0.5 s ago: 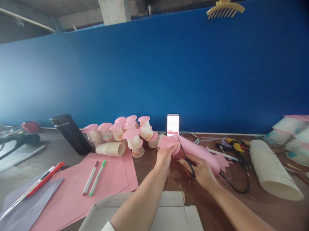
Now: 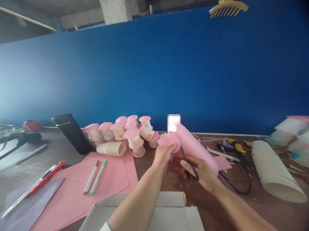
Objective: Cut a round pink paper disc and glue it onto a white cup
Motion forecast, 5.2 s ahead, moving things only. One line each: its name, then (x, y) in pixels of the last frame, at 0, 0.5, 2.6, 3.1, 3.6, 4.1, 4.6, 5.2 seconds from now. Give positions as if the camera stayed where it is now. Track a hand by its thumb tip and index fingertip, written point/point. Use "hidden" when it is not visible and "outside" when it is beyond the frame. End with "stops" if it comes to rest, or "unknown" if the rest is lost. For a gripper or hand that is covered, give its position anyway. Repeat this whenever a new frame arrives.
round pink paper disc: (169, 142) (169, 134) (171, 141) (171, 141) (172, 141) stops
curled pink paper sheet with cut edges: (195, 150) (187, 150) (189, 153) (189, 153) (189, 153) stops
left hand: (176, 143)/(174, 146) (175, 136)/(172, 137) (177, 142)/(175, 141) unknown
right hand: (181, 161)/(176, 159) (184, 164)/(183, 157) (183, 160)/(182, 162) (183, 160)/(181, 161) (183, 160)/(181, 161) (183, 161)/(181, 161) (184, 160)/(184, 161) (185, 158)/(186, 164)

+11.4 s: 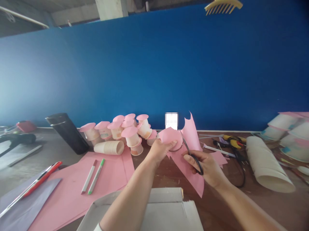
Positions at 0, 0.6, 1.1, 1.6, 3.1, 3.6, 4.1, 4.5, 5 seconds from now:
right hand: (184, 156)/(184, 159) (183, 157)/(183, 158) (183, 156)/(185, 159) (185, 156)/(185, 157) (185, 158)/(192, 164) (185, 157)/(188, 161) (186, 156)/(184, 155) stops

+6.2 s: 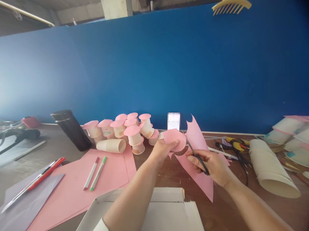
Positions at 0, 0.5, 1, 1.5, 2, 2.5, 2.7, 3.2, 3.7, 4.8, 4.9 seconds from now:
black-handled scissors: (195, 155) (195, 155) (196, 153) (195, 155) (195, 155) (194, 154) (195, 154) (207, 145) (200, 150) (186, 159) (187, 159)
round pink paper disc: (175, 139) (175, 140) (175, 140) (175, 140) (175, 141) (175, 141) (176, 142) (174, 141) (172, 144) stops
curled pink paper sheet with cut edges: (197, 156) (198, 156) (198, 157) (197, 157) (198, 157) (198, 156) (199, 157) (205, 152) (223, 133) stops
right hand: (188, 159)/(187, 157) (188, 158)/(187, 157) (189, 156)/(189, 159) (188, 159)/(186, 156) (187, 158)/(187, 157) (186, 158)/(186, 157) (187, 157)/(187, 156) (199, 143)/(198, 145) (192, 149)/(192, 147) (183, 158)/(177, 155) (184, 157)/(178, 154)

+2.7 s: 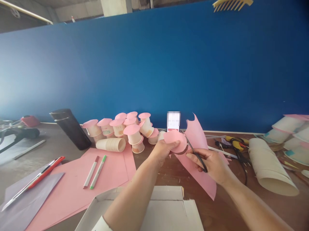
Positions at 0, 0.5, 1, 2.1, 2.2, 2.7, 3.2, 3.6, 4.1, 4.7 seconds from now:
black-handled scissors: (195, 153) (207, 144) (200, 149) (186, 158) stops
round pink paper disc: (176, 141) (174, 140) (172, 143) (170, 143) (169, 142) (173, 137) (174, 141) stops
curled pink paper sheet with cut edges: (198, 155) (204, 150) (223, 134) stops
left hand: (181, 140)/(178, 139) (180, 141)/(177, 139) (176, 144)/(172, 141) (175, 142)/(171, 139) (176, 143)/(171, 139) (176, 142)/(173, 143) (178, 144)/(176, 145) (179, 145)/(178, 147) stops
right hand: (187, 156)/(187, 155) (199, 142)/(198, 144) (192, 148)/(192, 146) (183, 156)/(177, 154) (184, 156)/(178, 153) (184, 155)/(179, 151) (182, 155)/(178, 152) (182, 156)/(178, 154) stops

